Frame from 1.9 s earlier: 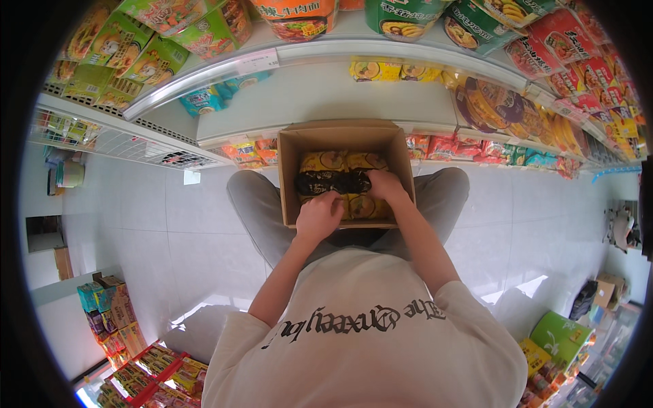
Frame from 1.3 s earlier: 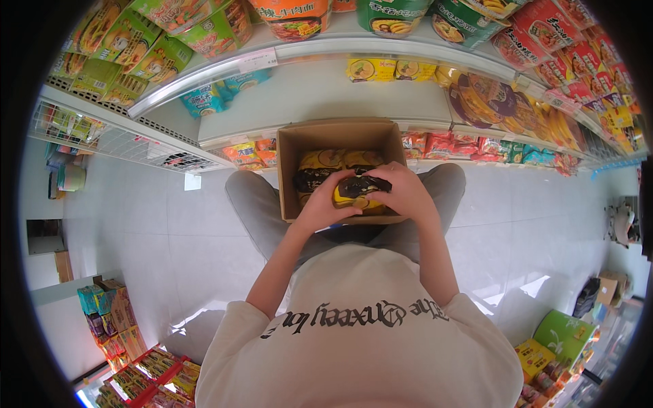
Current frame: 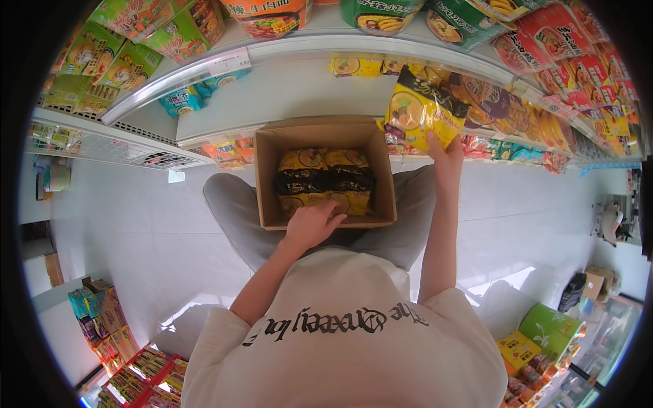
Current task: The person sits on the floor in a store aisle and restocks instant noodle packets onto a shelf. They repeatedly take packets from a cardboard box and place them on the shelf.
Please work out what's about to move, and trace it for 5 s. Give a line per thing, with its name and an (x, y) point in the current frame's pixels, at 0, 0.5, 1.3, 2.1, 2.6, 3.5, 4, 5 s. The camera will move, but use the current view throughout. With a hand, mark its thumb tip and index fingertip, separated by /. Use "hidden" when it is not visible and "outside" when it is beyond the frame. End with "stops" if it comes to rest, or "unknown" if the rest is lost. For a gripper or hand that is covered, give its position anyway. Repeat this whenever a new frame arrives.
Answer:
yellow and black noodle packet: (423, 110) (413, 80) (395, 80) (407, 74) stops
yellow and black noodle packet: hidden hidden hidden (295, 194) (306, 201) (339, 193) (333, 194) (359, 78)
left hand: (343, 217)/(335, 207) (341, 214)/(334, 209) (335, 214)/(330, 211) (333, 207)/(331, 194) (309, 202)/(310, 176) (307, 188)/(287, 157) (319, 198)/(316, 187) (334, 216)/(328, 213)
right hand: (430, 131)/(437, 122) (416, 84)/(424, 83) (401, 87)/(413, 87) (341, 201)/(339, 190) (336, 215)/(335, 204) (356, 182)/(360, 175) (349, 200)/(352, 185) (363, 79)/(372, 74)

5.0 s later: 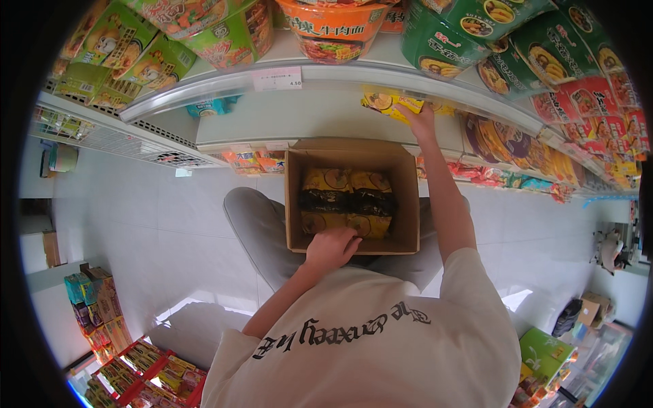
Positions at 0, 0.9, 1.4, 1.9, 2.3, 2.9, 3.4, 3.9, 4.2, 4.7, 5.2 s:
yellow and black noodle packet: hidden hidden (326, 185) (328, 183) (324, 183) (330, 185) (356, 208) (370, 216) (365, 230) (382, 205) (449, 131)
left hand: (358, 241)/(352, 238) (357, 238)/(348, 236) (351, 234)/(346, 230) (335, 203)/(337, 169) (326, 211)/(321, 176) (320, 192)/(320, 186) (340, 202)/(337, 201) (351, 219)/(335, 186) (354, 209)/(354, 202) (357, 211)/(357, 200) (378, 243)/(371, 235)
right hand: (395, 105)/(403, 100) (391, 100)/(397, 107) (378, 124)/(379, 110) (353, 230)/(352, 222) (352, 231)/(351, 224) (354, 225)/(355, 214) (371, 202)/(373, 199) (395, 196)/(386, 191) (388, 200)/(378, 196) (390, 217)/(399, 198) (451, 142)/(465, 130)

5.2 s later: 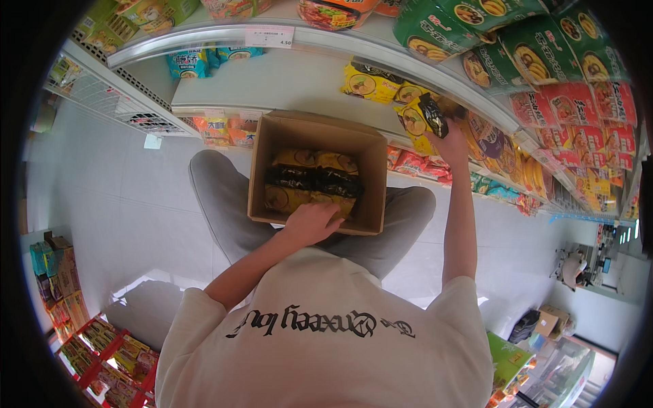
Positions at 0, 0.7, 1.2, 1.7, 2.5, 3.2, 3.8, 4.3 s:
yellow and black noodle packet: (424, 121) (416, 105) (413, 102) (422, 107) stops
yellow and black noodle packet: hidden hidden hidden (340, 170) (325, 168) (321, 190) (343, 188) (328, 188)
left hand: (340, 222)/(334, 213) (338, 221)/(331, 216) (339, 219)/(333, 213) (331, 208)/(328, 199) (317, 164)/(310, 161) (314, 180)/(307, 188) (326, 209)/(338, 180) (300, 185)/(310, 183)
right hand: (424, 132)/(440, 124) (422, 102)/(439, 85) (413, 111)/(427, 96) (334, 210)/(335, 200) (326, 206)/(330, 200) (323, 208)/(337, 181) (361, 187)/(352, 185) (356, 201)/(356, 184)

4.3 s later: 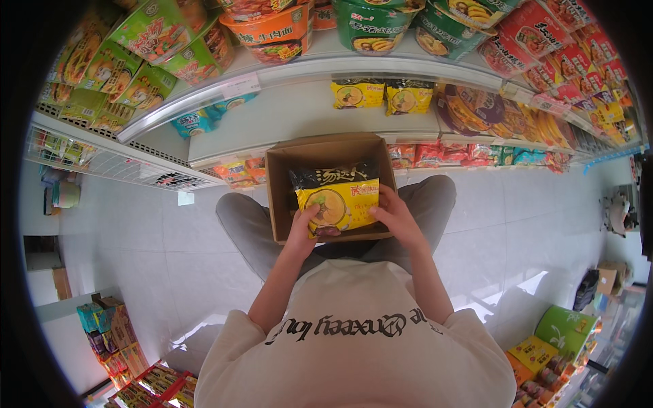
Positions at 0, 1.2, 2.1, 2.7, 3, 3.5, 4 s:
yellow and black noodle packet: (338, 199) (363, 106) (358, 104) (362, 101) stops
left hand: (315, 204)/(326, 199) (340, 223)/(336, 219) (335, 223)/(334, 218) (334, 222)/(333, 215) (336, 220)/(334, 210) (352, 210)/(352, 185) (348, 207)/(348, 190)
right hand: (369, 205)/(367, 189) (371, 109)/(380, 104) (372, 115)/(385, 109) (361, 142)/(363, 131) (346, 229)/(347, 225) (346, 225)/(347, 224) (348, 222)/(346, 218)

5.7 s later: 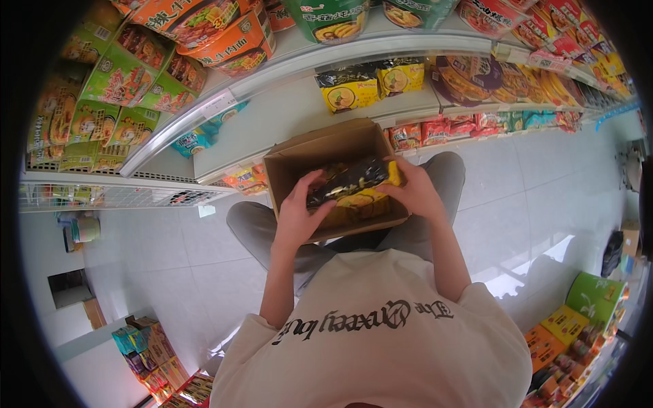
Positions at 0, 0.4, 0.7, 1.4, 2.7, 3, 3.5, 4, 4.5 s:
yellow and black noodle packet: (355, 185) (429, 91) (418, 85) (406, 86) (393, 86) stops
yellow and black noodle packet: hidden hidden hidden (319, 199) (332, 207) (333, 204) (342, 207) (356, 184) (353, 89)
left hand: (335, 203)/(322, 175) (344, 223)/(337, 217) (341, 215)/(334, 212) (339, 212)/(333, 210) (331, 210)/(326, 194) (333, 211)/(330, 199) (342, 220)/(335, 204) (339, 210)/(315, 185) (343, 212)/(339, 206)
right hand: (378, 189)/(385, 165) (441, 104)/(445, 96) (427, 90)/(431, 87) (411, 91)/(431, 78) (352, 214)/(350, 206) (352, 217)/(350, 198) (347, 219)/(349, 188) (370, 184)/(369, 164) (370, 86)/(377, 84)

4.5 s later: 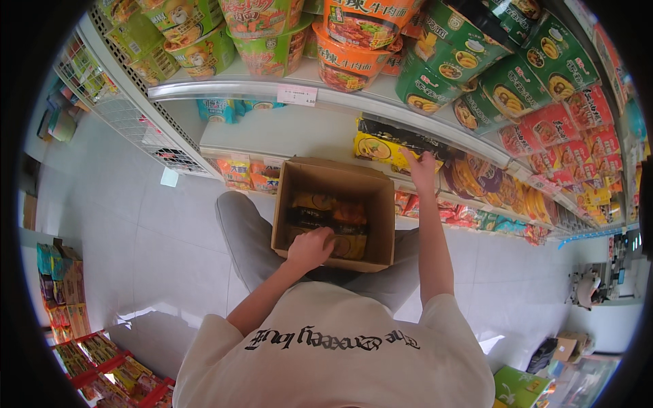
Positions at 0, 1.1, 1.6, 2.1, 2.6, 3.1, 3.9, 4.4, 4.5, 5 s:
yellow and black noodle packet: (437, 158) (423, 162) (421, 161) (422, 157) (427, 157) stops
yellow and black noodle packet: (313, 206) (313, 206) (313, 206) (313, 206) (313, 206) (315, 208) (333, 216) (346, 215) (355, 213) (369, 213)
left hand: (332, 243)/(329, 236) (331, 243)/(330, 238) (328, 244)/(326, 239) (324, 244)/(323, 239) (329, 232)/(328, 224) (306, 219)/(302, 205) (315, 211)/(319, 206) (323, 196)/(316, 173) (344, 232)/(334, 198) (352, 234)/(348, 218)
right hand: (403, 150)/(407, 151) (412, 167)/(432, 167) (402, 168)/(435, 159) (404, 166)/(439, 155) (380, 214)/(382, 205) (346, 253)/(345, 246) (351, 240)/(365, 217) (362, 235)/(372, 226) (366, 234)/(376, 228) (354, 239)/(376, 219)

